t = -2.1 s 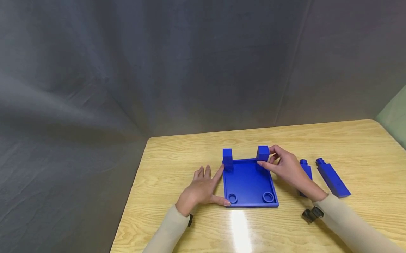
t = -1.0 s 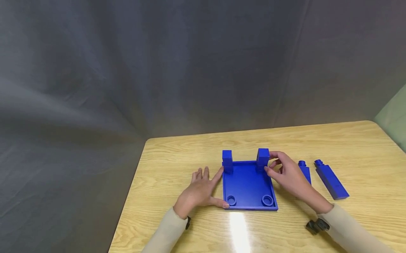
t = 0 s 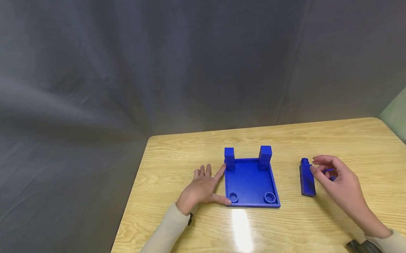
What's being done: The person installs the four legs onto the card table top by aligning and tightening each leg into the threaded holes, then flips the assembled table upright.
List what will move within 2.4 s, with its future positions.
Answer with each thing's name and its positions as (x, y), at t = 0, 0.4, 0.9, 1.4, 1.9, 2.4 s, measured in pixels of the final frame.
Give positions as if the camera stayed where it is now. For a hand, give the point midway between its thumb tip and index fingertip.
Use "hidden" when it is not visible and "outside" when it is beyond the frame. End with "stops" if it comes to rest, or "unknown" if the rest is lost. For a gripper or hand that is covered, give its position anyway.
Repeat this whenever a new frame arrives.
blue table leg: (330, 175) (330, 175) (334, 176) (335, 177) (341, 171) (348, 166)
right hand: (318, 166) (336, 172) (344, 179) (347, 186) (359, 177) (362, 166)

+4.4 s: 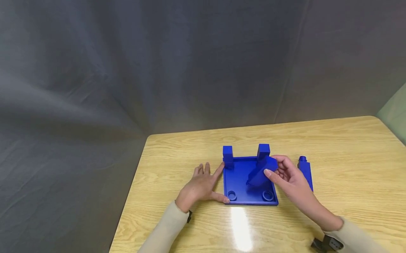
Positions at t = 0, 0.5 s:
blue table leg: (261, 173) (245, 178)
right hand: (273, 167) (256, 171)

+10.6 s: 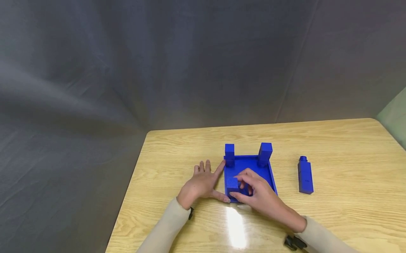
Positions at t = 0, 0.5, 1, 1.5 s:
right hand: (236, 188) (237, 190) (238, 188) (263, 183)

